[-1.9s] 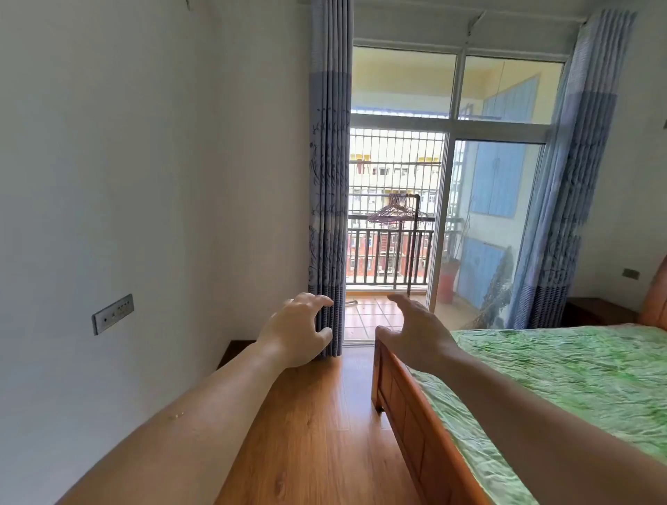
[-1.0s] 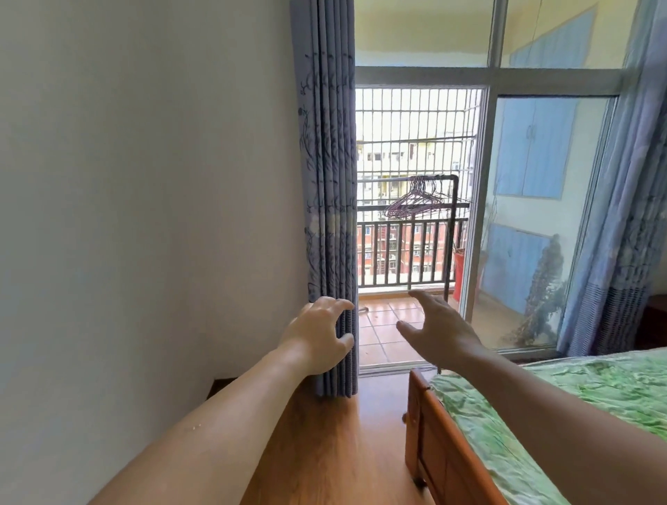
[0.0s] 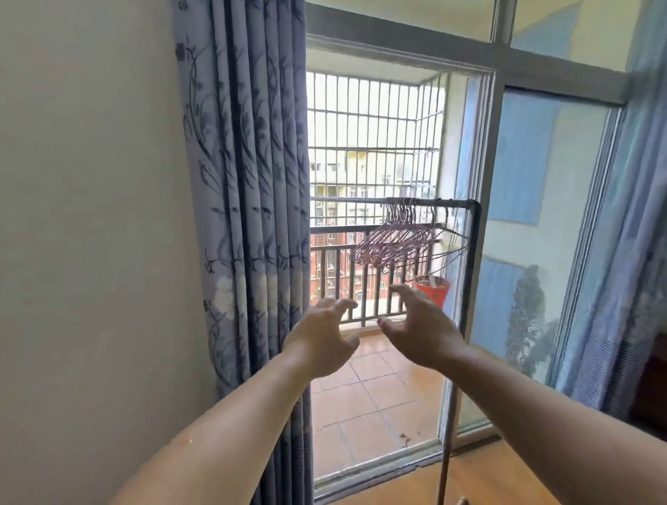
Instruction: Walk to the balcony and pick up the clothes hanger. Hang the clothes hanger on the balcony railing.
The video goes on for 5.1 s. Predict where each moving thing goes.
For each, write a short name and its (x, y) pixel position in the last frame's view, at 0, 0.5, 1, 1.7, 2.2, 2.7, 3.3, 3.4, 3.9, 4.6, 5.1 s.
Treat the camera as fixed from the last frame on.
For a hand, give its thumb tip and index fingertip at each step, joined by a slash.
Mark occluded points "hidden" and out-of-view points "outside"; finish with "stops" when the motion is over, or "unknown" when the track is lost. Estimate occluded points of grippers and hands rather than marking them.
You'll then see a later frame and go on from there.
black metal clothes rack with hangers: (401, 217) (401, 217) (385, 201) (373, 205) (372, 200) (354, 198) (320, 197) (315, 197) (308, 195) (314, 199) (315, 198)
left hand: (357, 331)/(356, 299) (369, 252)/(372, 236) (370, 208)/(375, 197) (366, 202)/(365, 202) (361, 196)/(363, 196) (344, 194)/(346, 192) (313, 194)/(315, 191) (307, 194)/(310, 192) (300, 193)/(302, 194) (315, 198)/(315, 195) (325, 201)/(322, 195)
right hand: (378, 316)/(390, 283) (376, 243)/(385, 226) (378, 207)/(385, 195) (379, 201)/(379, 202) (372, 198)/(376, 196) (359, 197)/(364, 194) (330, 195)/(332, 193) (325, 197)/(328, 194) (316, 195)/(321, 194) (320, 196)/(322, 197) (338, 198)/(338, 191)

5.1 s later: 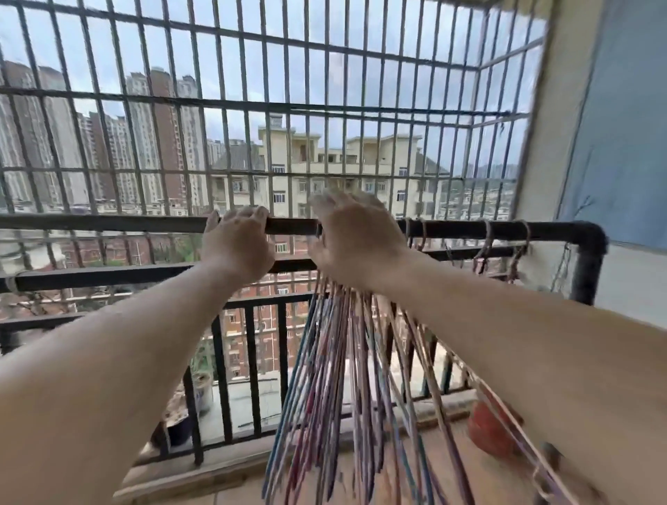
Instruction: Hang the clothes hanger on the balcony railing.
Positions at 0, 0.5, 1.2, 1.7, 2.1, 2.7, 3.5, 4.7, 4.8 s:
black metal clothes rack with hangers: (235, 225) (244, 224) (274, 221) (267, 216) (278, 216) (345, 210) (336, 211) (293, 211) (291, 211)
left hand: (269, 240)/(261, 212) (398, 213)/(395, 183) (438, 221)/(447, 217) (413, 210)/(415, 209) (392, 212)/(393, 213) (425, 206)/(425, 205) (433, 209)/(437, 207) (281, 212)/(285, 200) (281, 213)/(285, 203)
right hand: (309, 237)/(313, 201) (463, 240)/(460, 229) (546, 227)/(507, 224) (488, 208)/(459, 204) (450, 212)/(434, 216) (467, 205)/(452, 205) (457, 214)/(449, 206) (312, 212)/(314, 213) (306, 212)/(307, 213)

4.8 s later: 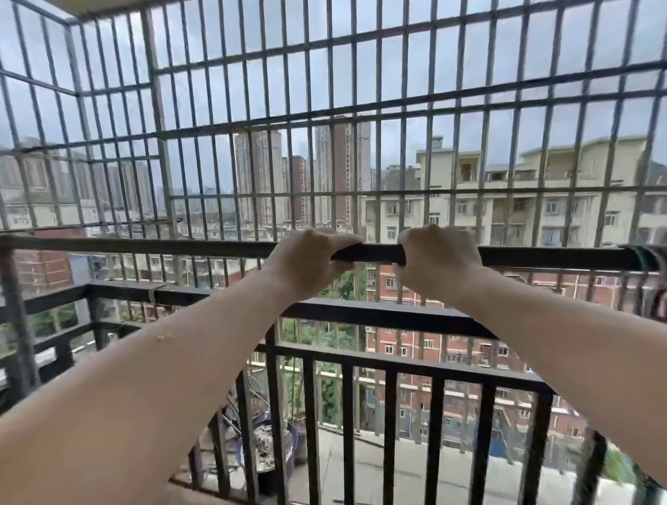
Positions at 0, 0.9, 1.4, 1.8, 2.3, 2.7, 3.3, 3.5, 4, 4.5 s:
black metal clothes rack with hangers: (375, 253) (394, 242) (449, 242) (448, 240) (446, 236) (440, 233) (440, 231) (442, 230) (442, 234) (436, 238)
left hand: (353, 257)/(365, 236) (365, 237)/(356, 245) (420, 238)/(412, 245) (424, 233)/(417, 241) (430, 229)/(420, 238) (418, 228)/(410, 235) (421, 225)/(411, 233) (424, 224)/(413, 232) (422, 227)/(411, 238) (417, 255)/(418, 232)
right hand: (407, 256)/(409, 257) (440, 240)/(445, 252) (486, 237)/(498, 246) (484, 235)/(495, 244) (483, 233)/(492, 244) (471, 229)/(479, 238) (470, 229)/(477, 238) (471, 229)/(478, 236) (469, 231)/(481, 240) (457, 254)/(462, 233)

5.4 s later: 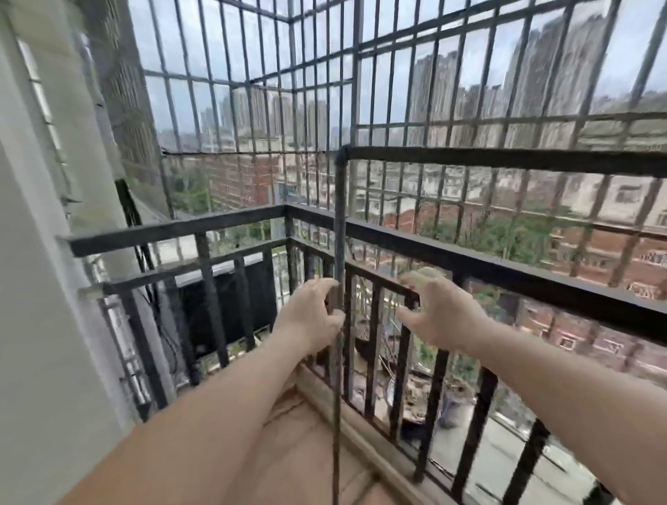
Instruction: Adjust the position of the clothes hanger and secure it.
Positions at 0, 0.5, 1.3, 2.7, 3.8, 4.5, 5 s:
black metal clothes rack with hangers: (604, 165) (604, 165) (369, 169) (323, 165) (338, 164) outside outside
left hand: (338, 308)/(339, 279) (340, 291)/(323, 267) (327, 274)/(327, 269) (296, 253)/(294, 243) (290, 282)/(292, 283) (455, 261)/(459, 258) (593, 368)/(622, 364)
right hand: (396, 304)/(397, 272) (350, 266)/(354, 249) (318, 249)/(320, 247) (286, 233)/(288, 228) (289, 231)/(300, 226) (477, 251)/(494, 251) (625, 406)/outside

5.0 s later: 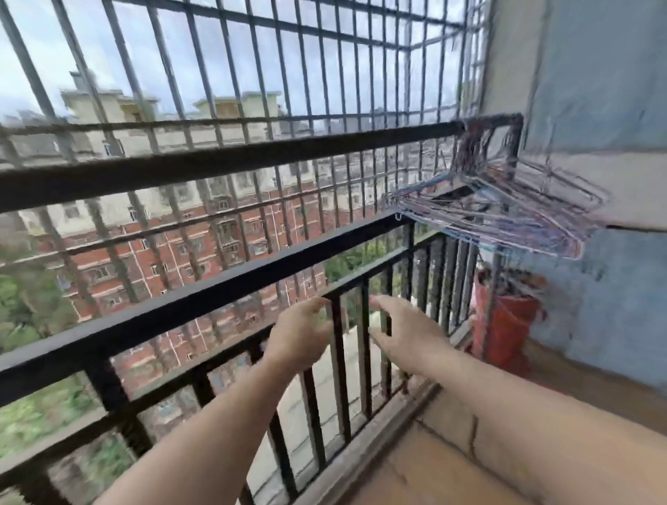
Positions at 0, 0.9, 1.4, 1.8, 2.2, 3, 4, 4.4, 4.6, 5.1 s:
black metal clothes rack with hangers: (333, 146) (333, 146) (333, 146) (333, 146) (333, 146) (293, 203) (310, 201) (313, 197) (315, 193) (310, 160)
left hand: (329, 317)/(330, 301) (570, 309)/(560, 298) (542, 275)/(539, 267) (537, 266)/(525, 258) (523, 257)/(503, 246) (495, 259)/(481, 258) (494, 247)/(485, 244) (497, 249)/(490, 246) (498, 249)/(490, 246) (503, 251)/(488, 249)
right hand: (368, 320)/(369, 294) (622, 301)/(621, 292) (558, 263)/(556, 258) (546, 243)/(535, 235) (533, 238)/(520, 230) (499, 238)/(495, 237) (496, 229)/(493, 226) (498, 231)/(493, 227) (499, 231)/(496, 228) (508, 233)/(504, 226)

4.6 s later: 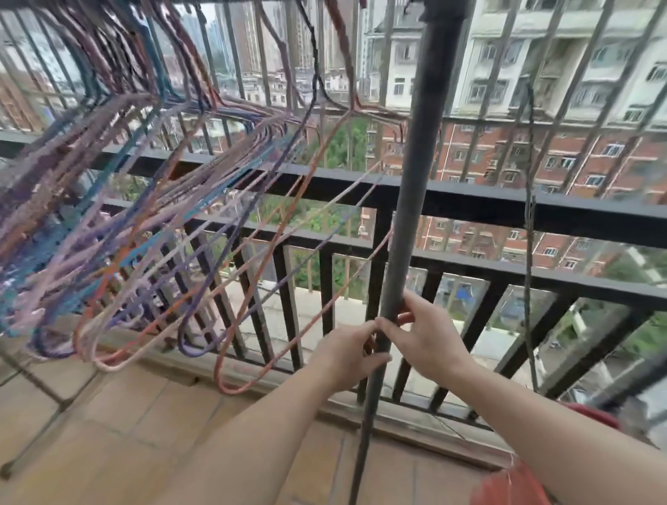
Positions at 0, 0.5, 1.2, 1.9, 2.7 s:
black metal clothes rack with hangers: (229, 104) (200, 51) (90, 39) stops
left hand: (389, 355)/(387, 337) (369, 360)/(365, 335) (115, 385)/(129, 355) outside outside
right hand: (376, 320)/(382, 311) (371, 337)/(380, 320) (147, 388)/(164, 348) outside outside

